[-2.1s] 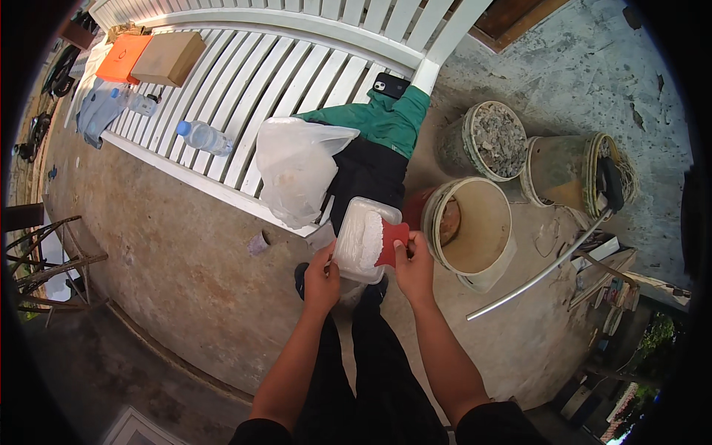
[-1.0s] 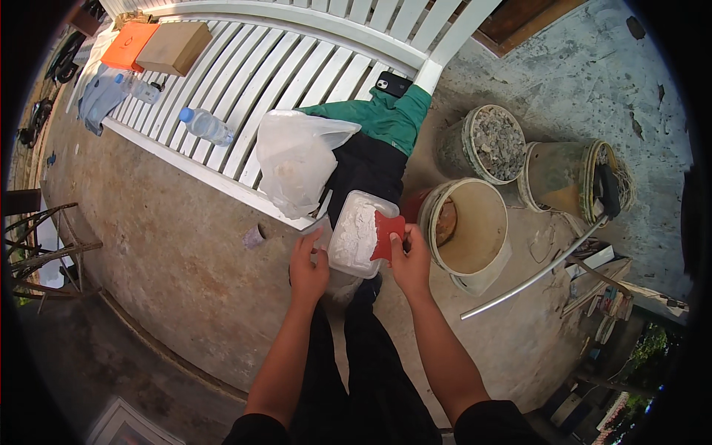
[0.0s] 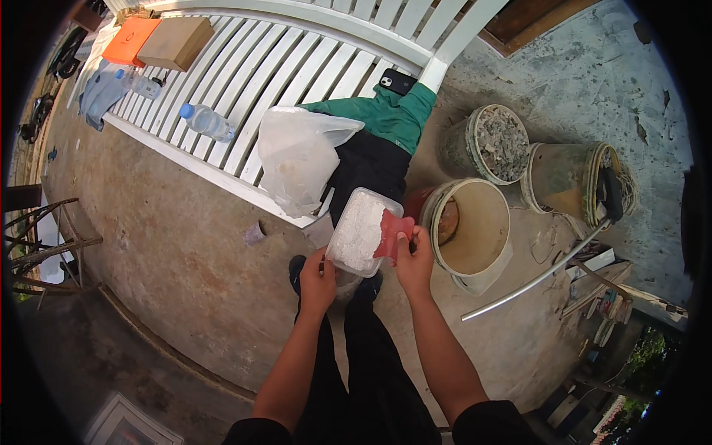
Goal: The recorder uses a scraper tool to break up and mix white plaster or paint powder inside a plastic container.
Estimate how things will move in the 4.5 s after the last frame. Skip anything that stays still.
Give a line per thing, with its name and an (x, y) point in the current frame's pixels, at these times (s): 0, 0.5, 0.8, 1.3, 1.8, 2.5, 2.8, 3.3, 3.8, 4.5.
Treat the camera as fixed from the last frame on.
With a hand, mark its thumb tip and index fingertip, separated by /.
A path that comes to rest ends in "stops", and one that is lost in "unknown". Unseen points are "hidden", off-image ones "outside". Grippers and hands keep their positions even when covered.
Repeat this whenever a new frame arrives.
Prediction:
clear plastic container of white plaster: (363, 233) (363, 237) (358, 239) (396, 316) (495, 410) (528, 444) outside outside outside outside
red plastic scraper: (393, 235) (390, 239) (387, 249) (451, 319) (591, 433) hidden hidden hidden hidden hidden
left hand: (328, 258)/(331, 248) (321, 254)/(327, 246) (312, 256)/(318, 244) (315, 307)/(335, 280) (374, 413)/(410, 363) (525, 433)/(547, 396) (509, 419)/(529, 384) (505, 438)/(526, 401) outside/(514, 422) outside/(506, 433)
right hand: (401, 234)/(402, 233) (398, 237)/(400, 235) (397, 246)/(398, 244) (464, 319)/(472, 310) (609, 428)/(614, 408) unknown

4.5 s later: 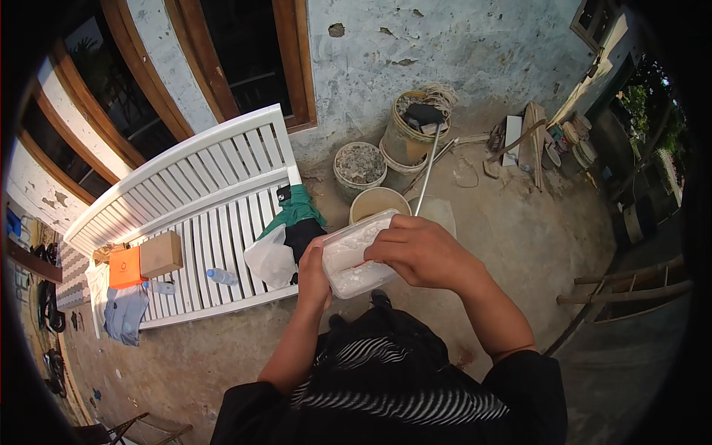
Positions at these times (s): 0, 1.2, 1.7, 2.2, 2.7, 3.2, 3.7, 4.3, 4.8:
clear plastic container of white plaster: (363, 255) (356, 266) (351, 258) (347, 256) (352, 259) (351, 257) (343, 248) (346, 238) (345, 237)
red plastic scraper: (363, 264) (346, 250) (352, 259) (348, 258) (357, 227) (382, 211) (390, 203) (395, 189) (389, 188)
left hand: (317, 241)/(335, 237) (314, 246)/(331, 239) (305, 246)/(322, 240) (301, 245)/(318, 239) (301, 249)/(319, 241) (301, 252)/(317, 243) (295, 248)/(308, 238) (303, 238)/(312, 230) (304, 237)/(313, 229)
right hand: (389, 263)/(372, 258) (358, 253)/(349, 246) (365, 257)/(356, 254) (357, 257)/(347, 250) (369, 230)/(359, 219) (396, 210)/(394, 199) (405, 200)/(405, 194) (409, 187)/(407, 180) (401, 186)/(401, 178)

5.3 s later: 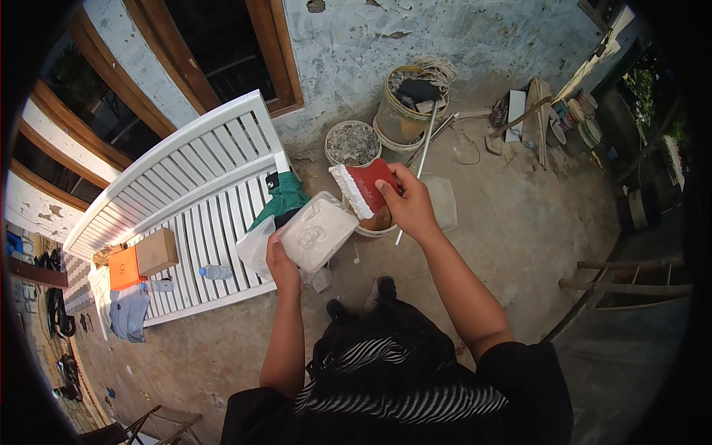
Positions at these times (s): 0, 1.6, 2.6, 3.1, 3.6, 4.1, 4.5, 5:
clear plastic container of white plaster: (318, 233) (318, 228) (317, 229) (323, 229) (326, 237) (326, 244) (319, 241) (319, 252)
red plastic scraper: (365, 186) (366, 181) (368, 181) (356, 176) (321, 209) (315, 244) (322, 252) (304, 247)
right hand: (377, 183)/(378, 174) (380, 177)/(380, 168) (381, 178)/(381, 169) (372, 167)/(371, 156) (331, 207)/(322, 201) (323, 240)/(312, 235) (333, 246)/(322, 244) (313, 245)/(303, 239)

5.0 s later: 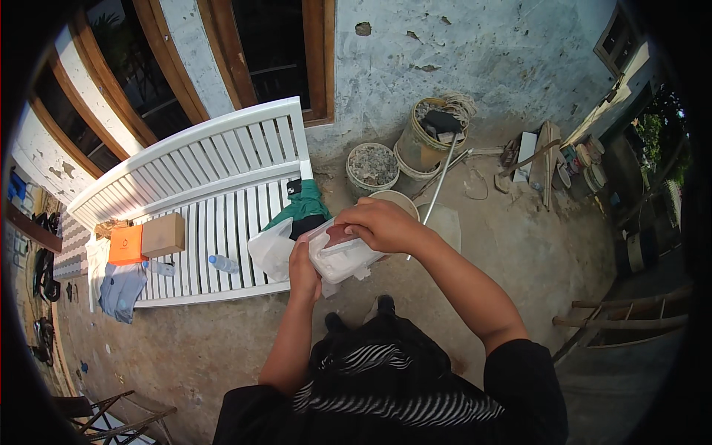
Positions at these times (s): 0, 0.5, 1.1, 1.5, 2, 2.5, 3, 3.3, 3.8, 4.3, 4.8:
clear plastic container of white plaster: (346, 247) (349, 246) (347, 255) (342, 257) (332, 257) (329, 255) (329, 256) (331, 257) (331, 259) (327, 258) (326, 266)
red plastic scraper: (340, 234) (338, 212) (336, 261) (341, 254) (349, 229) (315, 251) (311, 253) (314, 261) (322, 275) (328, 278) (309, 259)
left hand: (304, 237)/(318, 229) (301, 240)/(315, 232) (306, 251)/(321, 244) (299, 256)/(314, 248) (286, 256)/(299, 247) (286, 256)/(299, 246) (286, 254)/(302, 244) (286, 256)/(301, 246) (286, 259)/(302, 249) (284, 257)/(299, 248) (283, 262)/(297, 252)
right hand: (349, 233)/(340, 226) (352, 212)/(340, 207) (351, 262)/(341, 259) (363, 253)/(351, 246) (363, 231)/(362, 221) (337, 250)/(324, 244) (337, 257)/(322, 255) (340, 267)/(323, 265) (348, 276)/(332, 275) (347, 274)/(330, 274) (326, 258)/(312, 256)

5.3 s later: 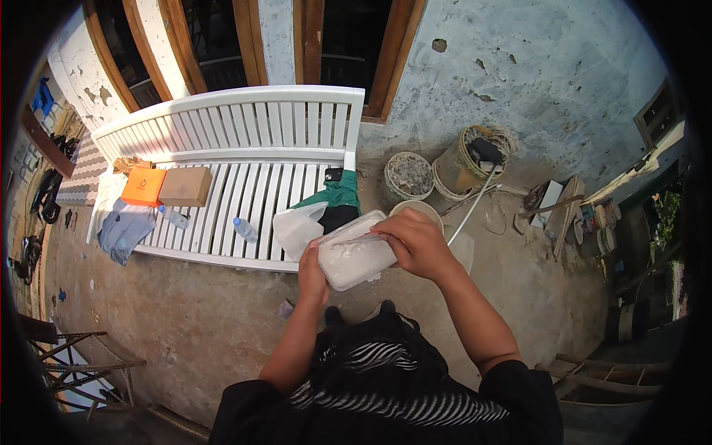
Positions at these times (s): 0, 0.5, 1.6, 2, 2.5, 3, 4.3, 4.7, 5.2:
clear plastic container of white plaster: (357, 251) (347, 254) (309, 281) (301, 284) (293, 287) (291, 285) stops
red plastic scraper: (367, 236) (361, 230) (333, 228) (314, 237) (309, 227) (301, 239) stops
left hand: (313, 244)/(328, 236) (301, 250)/(315, 241) (281, 297)/(286, 286) unknown
right hand: (389, 237)/(381, 231) (380, 232)/(378, 224) (341, 223)/(341, 222) (316, 233)/(317, 229) (305, 229)/(307, 226) (297, 230)/(297, 229) (299, 236)/(302, 234) (298, 239)/(300, 237) (306, 234)/(308, 233)

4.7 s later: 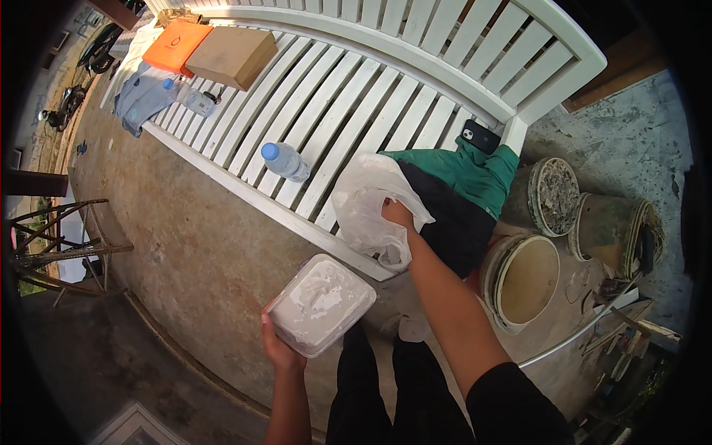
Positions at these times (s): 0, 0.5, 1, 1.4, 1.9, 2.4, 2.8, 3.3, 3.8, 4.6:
clear plastic container of white plaster: (322, 305) (322, 302) (348, 291) (353, 292) (380, 301) (442, 420) outside outside outside outside
red plastic scraper: (386, 204) (385, 212) (417, 220) (420, 228) (460, 241) outside hidden hidden hidden hidden
left hand: (260, 315)/(279, 298) (264, 310)/(282, 293) (285, 301)/(302, 283) (290, 302)/(307, 284) (306, 310)/(325, 289) (337, 418)/(386, 378) outside/(429, 439) outside outside outside
right hand: (375, 200)/(379, 196) (392, 204)/(395, 200) (428, 207)/(423, 204) (433, 213)/(427, 212) (476, 219)/(467, 218) outside unknown

